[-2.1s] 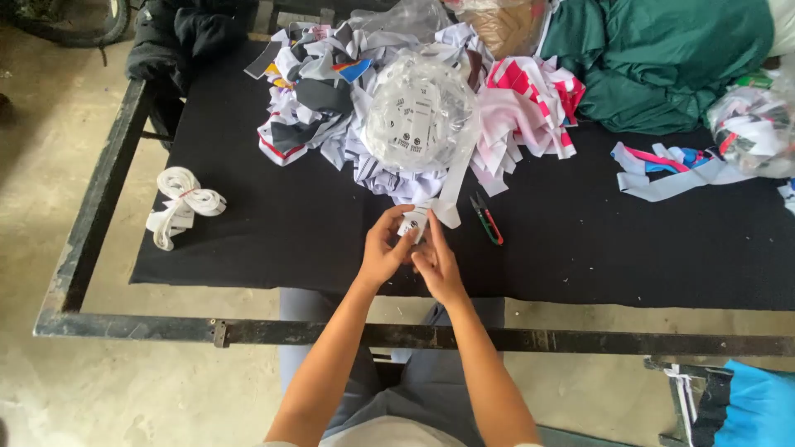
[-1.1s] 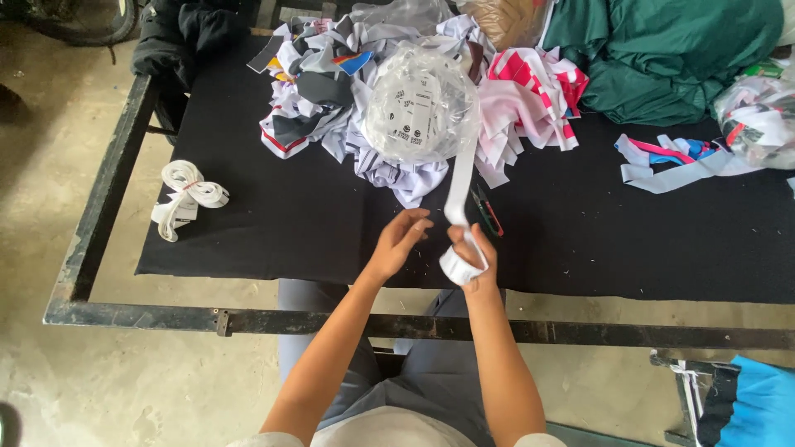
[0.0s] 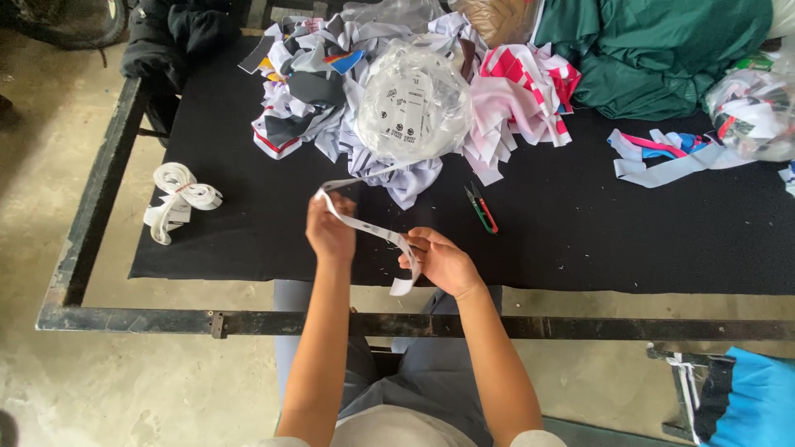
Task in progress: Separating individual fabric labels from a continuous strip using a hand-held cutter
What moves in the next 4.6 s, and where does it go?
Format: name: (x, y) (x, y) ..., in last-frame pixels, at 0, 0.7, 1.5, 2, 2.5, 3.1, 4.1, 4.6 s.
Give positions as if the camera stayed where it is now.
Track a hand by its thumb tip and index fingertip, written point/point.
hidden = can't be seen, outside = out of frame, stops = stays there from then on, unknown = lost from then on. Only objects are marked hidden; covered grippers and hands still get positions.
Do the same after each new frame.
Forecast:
white printed label strip: (366, 227) (364, 218) (385, 211) (393, 207) (392, 205) (390, 201) (382, 206) (375, 217)
left hand: (321, 198)/(326, 198) (344, 172)/(343, 170) (405, 212)/(400, 195) (412, 221)/(389, 181) (403, 216)/(393, 180) (390, 207)/(390, 202) (357, 194)/(362, 207) (313, 192)/(323, 200)
right hand: (430, 243)/(410, 231) (434, 224)/(416, 212) (409, 206)/(400, 203) (420, 206)/(407, 188) (417, 206)/(405, 189) (416, 208)/(405, 192) (383, 231)/(380, 227) (406, 215)/(404, 213)

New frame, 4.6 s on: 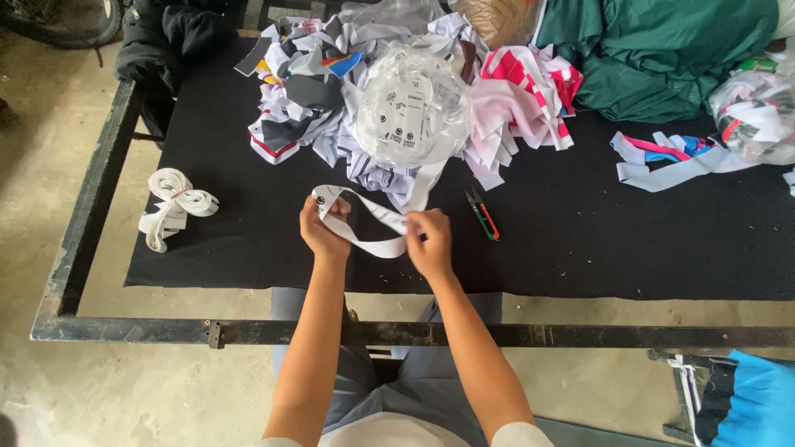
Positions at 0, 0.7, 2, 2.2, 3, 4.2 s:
white printed label strip: (375, 223) (408, 233) (404, 228) (410, 224) (401, 228) (392, 224)
left hand: (312, 198)/(322, 206) (424, 243)/(427, 224) (402, 224)/(393, 198) (404, 230)/(402, 203) (401, 225)/(391, 194) (386, 211)/(382, 191)
right hand: (407, 221)/(404, 220) (434, 219)/(431, 232) (417, 217)/(414, 198) (428, 214)/(426, 194) (425, 217)/(413, 202) (420, 230)/(395, 205)

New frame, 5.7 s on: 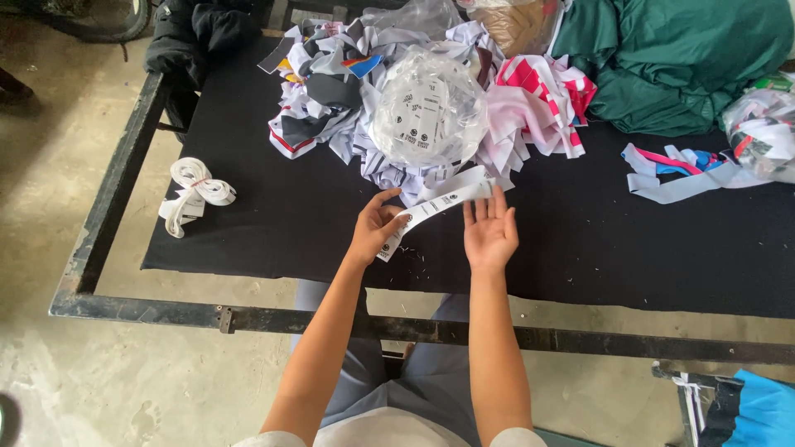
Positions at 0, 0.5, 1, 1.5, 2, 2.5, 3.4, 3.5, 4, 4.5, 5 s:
white printed label strip: (440, 201) (431, 195) (442, 194) (419, 194) (416, 213) (422, 222) stops
red and green thread snips: (494, 218) (494, 218) (494, 218) (494, 218) (495, 216) (453, 218) (422, 217) stops
left hand: (408, 219)/(401, 190) (408, 219)/(399, 191) (399, 210)/(388, 187) (352, 196)/(337, 183) (338, 189)/(341, 187) (374, 197)/(378, 194) (397, 204)/(401, 202) (395, 205)/(400, 201) (396, 204)/(399, 201) (410, 214)/(415, 216) (409, 216)/(416, 217)
right hand: (511, 207)/(499, 186) (434, 217)/(419, 198) (464, 205)/(457, 183) (465, 208)/(462, 202) (496, 222)/(498, 217) (452, 210)/(454, 209) (426, 214)/(415, 223) (425, 213)/(413, 221) (433, 212)/(425, 213) (430, 213)/(425, 216) (425, 215)/(424, 220)

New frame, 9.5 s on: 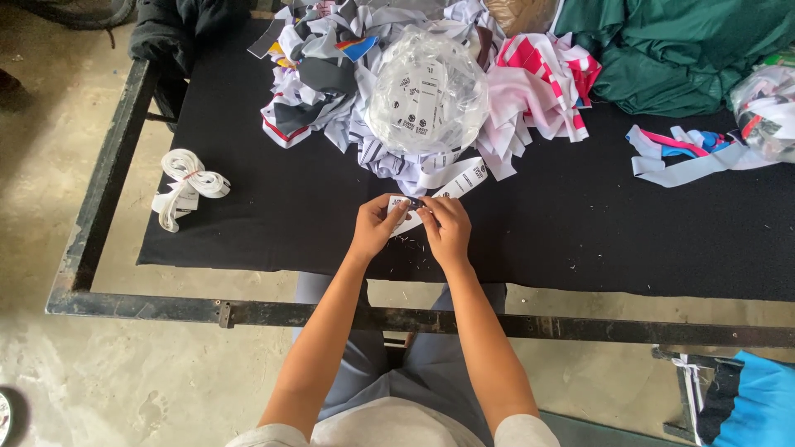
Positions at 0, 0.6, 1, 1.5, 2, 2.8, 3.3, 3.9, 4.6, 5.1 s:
right hand: (418, 208)/(419, 199) (414, 209)/(420, 199) (424, 206)/(421, 203) (429, 206)/(422, 209) (427, 207)/(422, 210) (426, 210)/(422, 213) (427, 212)/(423, 213) (426, 213)/(424, 212) (430, 215)/(429, 214) (433, 212)/(430, 213)

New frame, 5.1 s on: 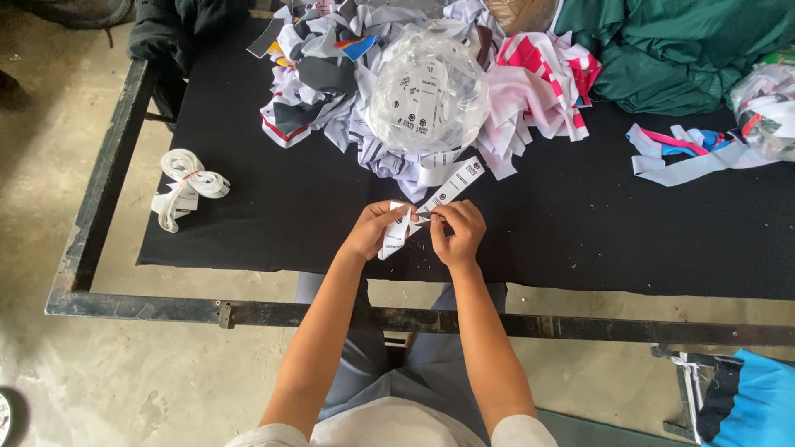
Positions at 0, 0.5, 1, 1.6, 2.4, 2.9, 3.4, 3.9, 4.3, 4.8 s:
white printed label strip: (420, 212) (420, 213) (411, 216) (416, 214) (412, 206) (436, 200) (439, 195) stops
red and green thread snips: (427, 216) (438, 219) (425, 225) (431, 219) (491, 213) (456, 217) (420, 222) (470, 207) (508, 209) (429, 222)
left hand: (407, 208)/(416, 209) (409, 210)/(415, 208) (403, 200)/(409, 196) (390, 191)/(396, 192) (335, 178)/(340, 176) (375, 185)/(373, 184) (397, 193)/(392, 192) (397, 193)/(393, 193) (376, 185)/(376, 185) (397, 196)/(388, 196)
right hand: (434, 212)/(431, 213) (425, 217)/(428, 214) (401, 220)/(408, 220) (409, 216)/(412, 217) (476, 191)/(478, 195) (394, 223)/(386, 201) (413, 216)/(415, 186) (460, 199)/(469, 172) (503, 199)/(519, 182) (413, 212)/(416, 202)

